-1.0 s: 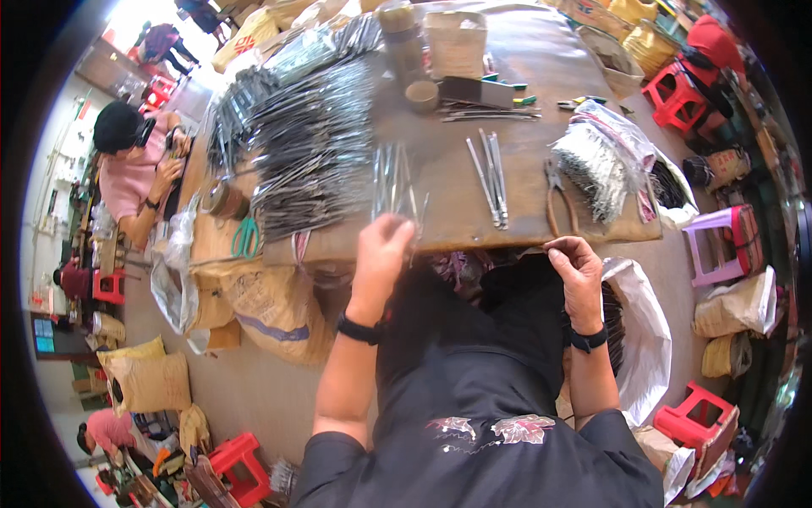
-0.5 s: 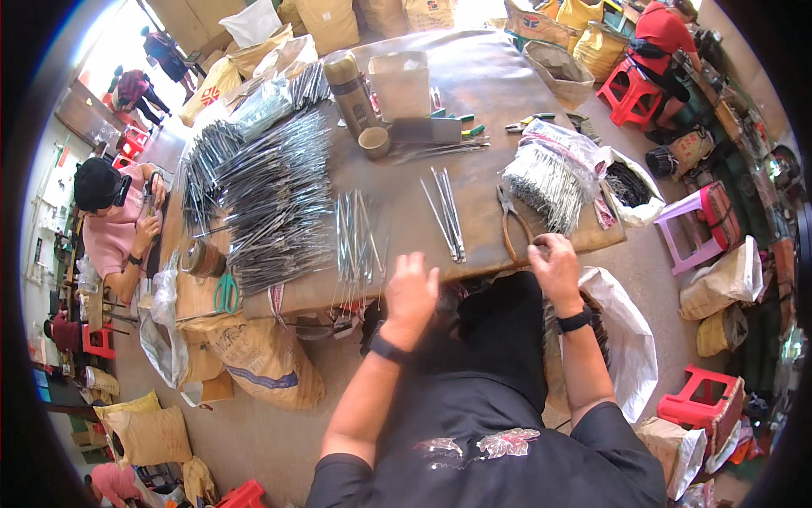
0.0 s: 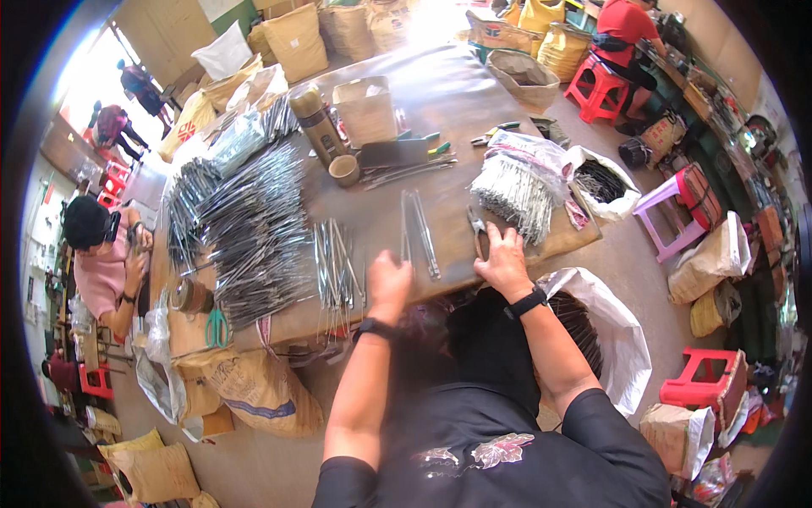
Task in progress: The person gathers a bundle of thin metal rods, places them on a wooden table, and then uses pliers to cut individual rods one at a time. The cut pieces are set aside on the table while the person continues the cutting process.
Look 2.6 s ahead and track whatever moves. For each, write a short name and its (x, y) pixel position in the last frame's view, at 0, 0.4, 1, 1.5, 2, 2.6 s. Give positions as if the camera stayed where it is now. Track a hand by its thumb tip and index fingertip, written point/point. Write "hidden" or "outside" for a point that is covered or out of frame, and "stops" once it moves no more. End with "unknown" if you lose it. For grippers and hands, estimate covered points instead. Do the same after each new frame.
brown-handled pliers: (478, 232) (532, 268) (570, 224) (571, 255) (567, 250) (475, 300)
long thin metal rod: (405, 230) (379, 247) (368, 264) (350, 286) (386, 275) (394, 285)
thin silver rod: hidden hidden hidden (555, 234) (563, 222) (464, 295)
left hand: (406, 261)/(394, 258) (381, 284)/(378, 278) (379, 311)/(371, 302) (363, 335)/(355, 327) (391, 336)/(388, 323) (414, 341)/(406, 326)
right hand: (479, 260)/(490, 223) (539, 263)/(511, 250) (550, 232)/(557, 229) (560, 241)/(562, 239) (564, 226)/(558, 227) (450, 306)/(456, 301)

